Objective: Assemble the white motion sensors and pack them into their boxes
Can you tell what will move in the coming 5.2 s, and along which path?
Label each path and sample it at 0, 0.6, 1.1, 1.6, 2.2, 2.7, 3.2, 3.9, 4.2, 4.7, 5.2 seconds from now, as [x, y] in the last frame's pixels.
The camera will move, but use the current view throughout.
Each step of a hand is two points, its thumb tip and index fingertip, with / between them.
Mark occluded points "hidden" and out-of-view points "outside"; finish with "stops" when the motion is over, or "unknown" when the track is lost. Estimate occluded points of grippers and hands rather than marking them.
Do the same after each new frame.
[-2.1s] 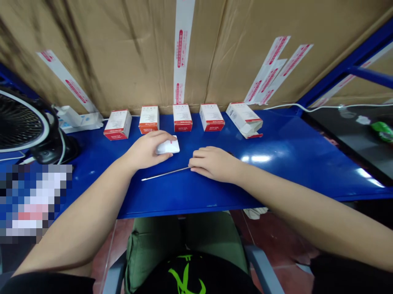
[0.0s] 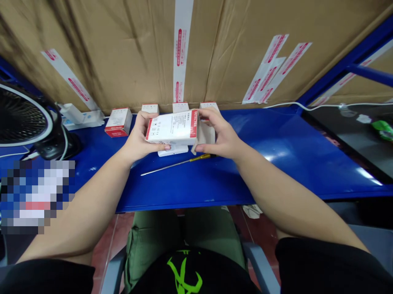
white motion sensor: [173, 151] [173, 151] [187, 143] [193, 145] [216, 122] [193, 134] [194, 129] hidden hidden hidden hidden
red and white sensor box: [174, 128] [146, 95] [158, 111] [163, 127] [171, 132] [171, 136] [174, 133] [176, 132] [176, 133] [176, 134] [178, 135]
left hand: [169, 152]/[156, 120] [144, 123]/[130, 109] [162, 140]/[149, 107] [165, 145]/[156, 118] [158, 146]/[166, 119] [161, 147]/[170, 123] [168, 147]/[170, 121] [172, 147]/[169, 120] [171, 148]/[172, 122] [172, 148]/[172, 123] [173, 151]/[174, 124]
right hand: [190, 148]/[185, 114] [192, 130]/[189, 119] [189, 150]/[178, 142] [195, 153]/[184, 142] [213, 140]/[211, 115] [190, 147]/[192, 129] [193, 141]/[198, 129] [199, 143]/[195, 117] [194, 144]/[198, 130] [195, 142]/[191, 130] [193, 153]/[193, 136]

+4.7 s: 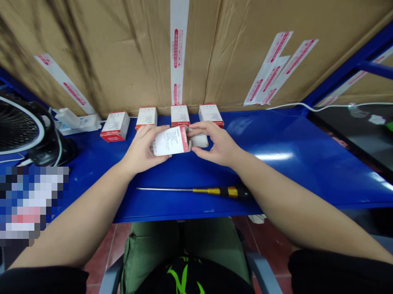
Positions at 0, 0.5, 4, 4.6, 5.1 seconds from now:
red and white sensor box: [171, 141] [172, 142] hidden [256, 116] [256, 116]
left hand: [169, 154]/[168, 128] [170, 157]/[171, 128] [108, 117]/[109, 125] [125, 135]/[120, 124] [118, 129]/[106, 122]
right hand: [193, 148]/[188, 135] [190, 161]/[190, 143] unknown

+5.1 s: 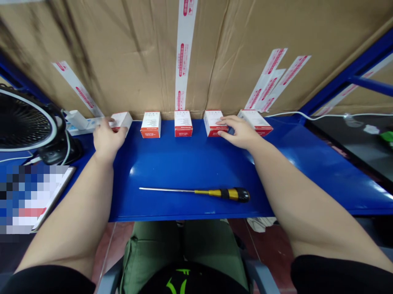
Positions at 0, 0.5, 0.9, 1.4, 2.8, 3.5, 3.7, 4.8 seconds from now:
red and white sensor box: [120, 123] [174, 135] [184, 142] [197, 163] [182, 150] [176, 144] [177, 143] [181, 147]
left hand: [124, 130]/[114, 123] [168, 151]/[161, 134] [183, 167]/[178, 144] [189, 175]/[194, 149] [181, 154]/[186, 136] [179, 154]/[176, 128] [177, 152]/[176, 128] [183, 150]/[185, 133]
right hand: [217, 132]/[212, 126] [205, 135]/[205, 126] [191, 140]/[196, 130] [188, 144]/[189, 142] [199, 155]/[188, 141] [198, 144]/[192, 141] [194, 153]/[189, 153] [189, 151]/[194, 155]

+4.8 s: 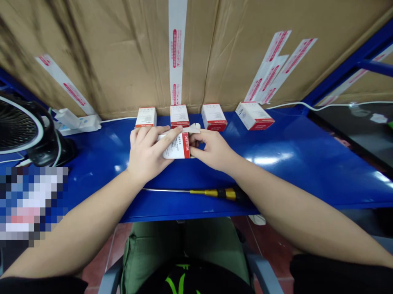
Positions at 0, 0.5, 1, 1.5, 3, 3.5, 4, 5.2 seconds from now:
red and white sensor box: [175, 145] [169, 138] [168, 137] [168, 138] [107, 146] stops
white motion sensor: hidden hidden [188, 129] [193, 133] [196, 137] [195, 138] [194, 140] [184, 138]
clear plastic bag: hidden hidden [194, 127] [196, 131] [190, 140] [191, 140] [191, 143] [172, 134]
left hand: [179, 148]/[180, 129] [169, 144]/[167, 121] stops
right hand: [185, 149]/[190, 152] [188, 141]/[188, 142] [199, 130]/[204, 130] [191, 142]/[196, 123] [196, 144]/[197, 130] [197, 144]/[199, 130] [194, 145]/[197, 131] [186, 157]/[184, 143]

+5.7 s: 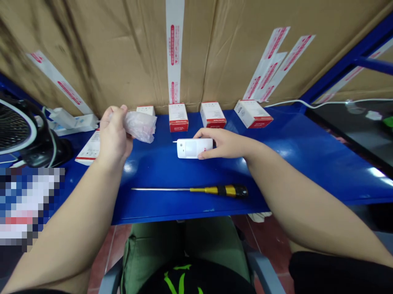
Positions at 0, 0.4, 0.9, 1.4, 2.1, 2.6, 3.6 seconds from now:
red and white sensor box: [91, 148] [91, 148] [91, 148] [102, 143] [172, 139] [183, 146] [179, 145]
clear plastic bag: [140, 126] [175, 130] [187, 132] [206, 134] [194, 138] hidden hidden
left hand: [130, 100]/[114, 120] [170, 131]/[158, 131] [148, 126]/[143, 123] [117, 133]/[100, 123] [171, 146]/[182, 117] [178, 149]/[195, 127] [178, 153]/[187, 135]
right hand: [197, 159]/[193, 146] [195, 154]/[187, 129] [197, 134]/[204, 135] [205, 131]/[207, 123] [197, 140]/[186, 140] [190, 141]/[195, 143] [188, 145]/[191, 135]

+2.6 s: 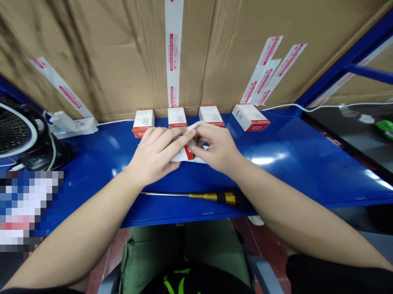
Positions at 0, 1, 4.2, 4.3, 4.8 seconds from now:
red and white sensor box: [182, 149] [179, 148] hidden [106, 133] [101, 134]
white motion sensor: [198, 158] [198, 158] [194, 154] [194, 153] [185, 156]
left hand: [177, 153]/[194, 131] [178, 156]/[186, 138] unknown
right hand: [189, 144]/[194, 146] [187, 148]/[190, 139] [198, 151]/[194, 145] [197, 155]/[193, 146] [189, 167]/[182, 153]

